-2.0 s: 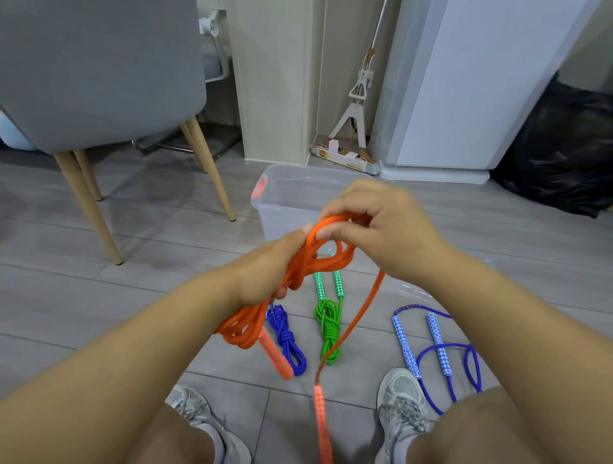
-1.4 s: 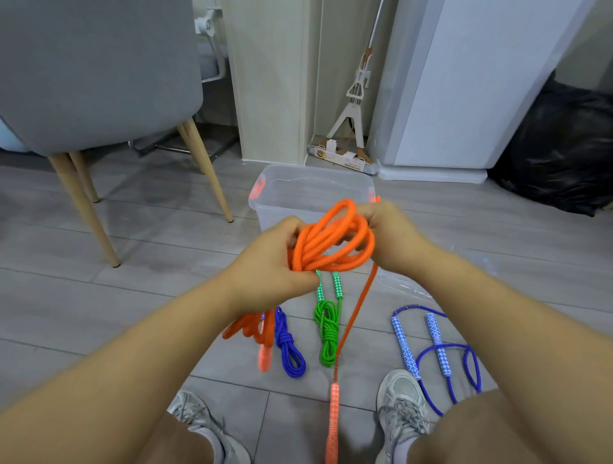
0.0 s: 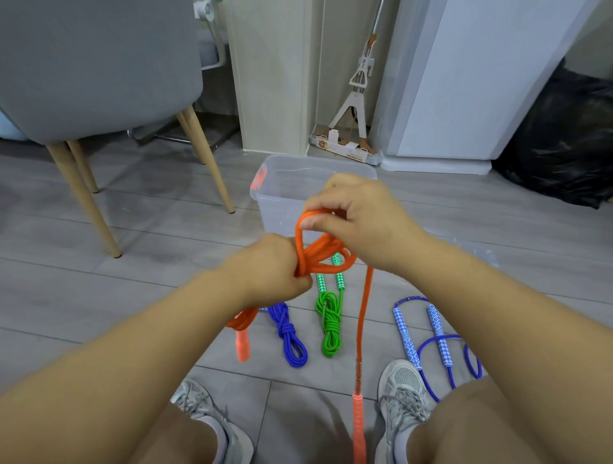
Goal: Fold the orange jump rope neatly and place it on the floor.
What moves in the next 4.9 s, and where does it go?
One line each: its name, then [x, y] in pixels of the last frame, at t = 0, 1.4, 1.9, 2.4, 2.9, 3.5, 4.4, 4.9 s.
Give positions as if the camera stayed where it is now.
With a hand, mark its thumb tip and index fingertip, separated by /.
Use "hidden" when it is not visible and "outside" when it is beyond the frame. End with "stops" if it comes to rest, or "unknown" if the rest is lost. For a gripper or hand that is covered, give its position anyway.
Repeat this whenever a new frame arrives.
orange jump rope: [303, 260] [287, 244] [299, 248] [270, 223] [298, 269] [270, 222] [297, 264] [277, 218]
left hand: [313, 278]/[290, 273] [290, 242]/[278, 254] [312, 264]/[302, 254] [288, 213]/[279, 224] [318, 285]/[289, 279] [289, 217]/[283, 219] [309, 276]/[292, 277] [299, 196]/[287, 220]
right hand: [298, 217]/[297, 216] [309, 244]/[300, 247] [324, 225]/[322, 225] [305, 254]/[305, 266] [298, 250]/[304, 244] [303, 256]/[299, 258] [304, 237]/[308, 234] [302, 233]/[295, 237]

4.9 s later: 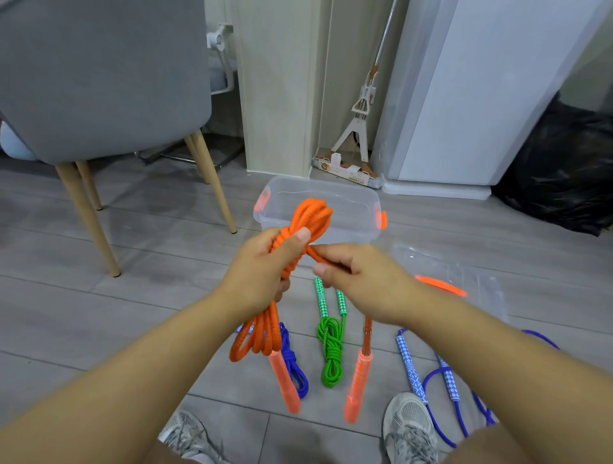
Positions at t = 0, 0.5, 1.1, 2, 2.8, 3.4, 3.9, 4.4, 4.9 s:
orange jump rope: [285, 249] [292, 260] [294, 261] [295, 259] [301, 252] [276, 229] [268, 229] [275, 226] [283, 229]
left hand: [309, 228]/[296, 251] [296, 284]/[314, 261] [303, 288]/[321, 242] [306, 289]/[322, 239] [310, 256]/[317, 245] [283, 229]/[286, 229] [276, 227]/[279, 229] [281, 225]/[285, 225] [291, 224]/[296, 217]
right hand: [310, 265]/[302, 268] [300, 248]/[303, 258] [296, 249]/[299, 239] [299, 242]/[302, 237] [324, 261]/[312, 249] [372, 295]/[385, 299] [393, 250]/[396, 262] [406, 229]/[426, 234] [336, 269]/[361, 265]

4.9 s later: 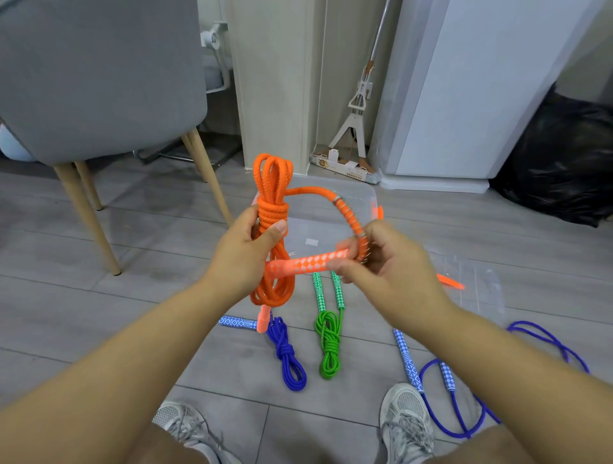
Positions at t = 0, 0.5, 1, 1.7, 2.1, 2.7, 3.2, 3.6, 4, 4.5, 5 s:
orange jump rope: [273, 222] [281, 225] [296, 252] [328, 238] [332, 254] [326, 291] [331, 302] [334, 306] [339, 310] [355, 290] [390, 230]
left hand: [282, 218]/[286, 211] [295, 225]/[294, 212] [312, 265]/[304, 239] [309, 287]/[287, 274] [290, 277]/[274, 274] [244, 294]/[247, 299] [244, 298]/[235, 303] [244, 301]/[236, 306] [250, 309]/[244, 315] [280, 322]/[278, 320] [295, 290]/[289, 289]
right hand: [324, 260]/[348, 255] [305, 271]/[300, 250] [316, 201]/[318, 205] [369, 221]/[367, 215] [376, 248]/[378, 232] [374, 283]/[381, 277] [387, 300]/[389, 297] [389, 304]/[390, 300] [389, 302]/[388, 305] [371, 249]/[370, 259] [397, 222]/[396, 209]

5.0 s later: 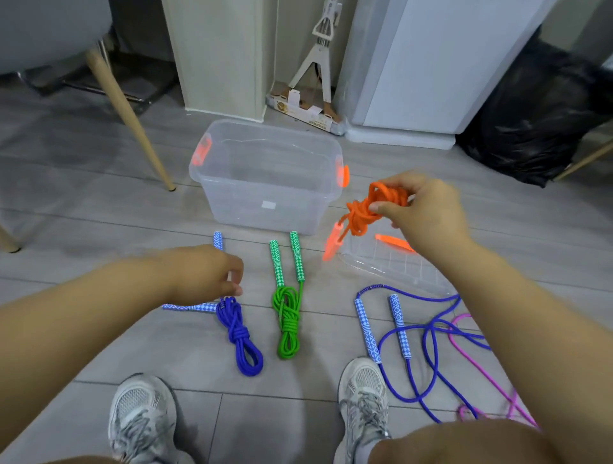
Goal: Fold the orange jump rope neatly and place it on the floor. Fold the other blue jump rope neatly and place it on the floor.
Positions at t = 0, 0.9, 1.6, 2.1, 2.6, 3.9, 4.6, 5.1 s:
orange jump rope: [362, 212] [308, 297] [279, 310] [277, 317] stops
blue jump rope: [428, 327] [428, 327] [428, 327] [428, 327] [428, 327] [437, 319] [431, 304] [421, 242]
green jump rope: [287, 313] [287, 313] [263, 323] [257, 327] stops
left hand: [242, 289]/[235, 286] [246, 335]/[239, 335] [233, 320]/[240, 310] [252, 309]/[251, 303] [330, 313]/[332, 307] [358, 296]/[362, 294] [356, 265]/[353, 260] [316, 262]/[307, 270]
right hand: [371, 203]/[372, 187] [318, 341]/[312, 326] [282, 324]/[279, 300] [322, 320]/[323, 317] [412, 341]/[414, 343] [394, 305]/[391, 293] [407, 252]/[407, 257] [422, 242]/[440, 253]

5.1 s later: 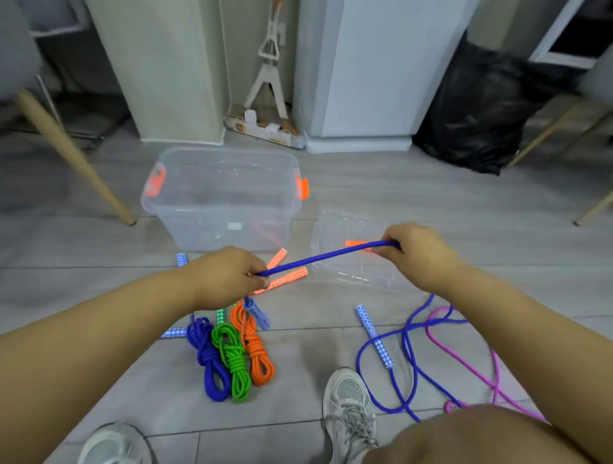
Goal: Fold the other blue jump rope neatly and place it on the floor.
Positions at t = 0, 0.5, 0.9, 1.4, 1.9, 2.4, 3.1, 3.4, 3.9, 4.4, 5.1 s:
blue jump rope: [369, 245] [295, 221] [287, 229] [246, 221] [227, 266] [197, 264] [165, 274] [138, 262] [178, 286] [202, 263] [143, 240]
left hand: [267, 280]/[256, 290] [227, 276]/[231, 285] [156, 262]/[159, 278] [187, 260]/[189, 258] [80, 189]/[138, 203] [146, 196]/[197, 208] [119, 192]/[140, 214] [95, 210]/[115, 209] [179, 235]/[196, 249] [192, 239]/[216, 260] [159, 246]/[156, 251]
right hand: [370, 245]/[388, 253] [311, 236]/[315, 248] [383, 267]/[380, 287] [212, 320]/[225, 260] [238, 300]/[232, 308] [202, 315]/[215, 344] [260, 323]/[267, 338] [340, 316]/[339, 325] [253, 287]/[248, 294] [221, 261]/[218, 261] [344, 238]/[322, 244]

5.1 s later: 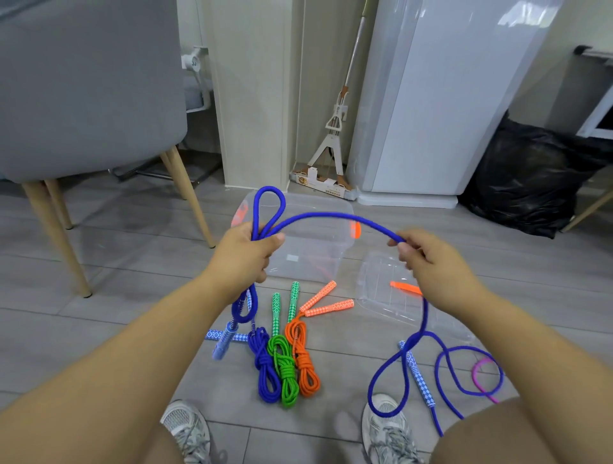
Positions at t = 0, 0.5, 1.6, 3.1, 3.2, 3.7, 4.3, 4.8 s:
blue jump rope: [263, 235] [280, 236] [235, 237] [276, 254] [263, 248] [262, 243] [278, 240] [282, 237]
left hand: [282, 235]/[279, 238] [289, 223]/[302, 226] [232, 207]/[243, 215] [282, 238]/[287, 253] [268, 231]/[275, 245] [282, 233]/[276, 242] [285, 224]/[290, 233] [293, 221]/[296, 231]
right hand: [400, 243]/[383, 246] [329, 229]/[327, 230] [365, 289]/[365, 301] [321, 259]/[324, 260] [341, 257]/[346, 264] [377, 243]/[363, 234] [312, 246]/[303, 239] [310, 240]/[299, 235]

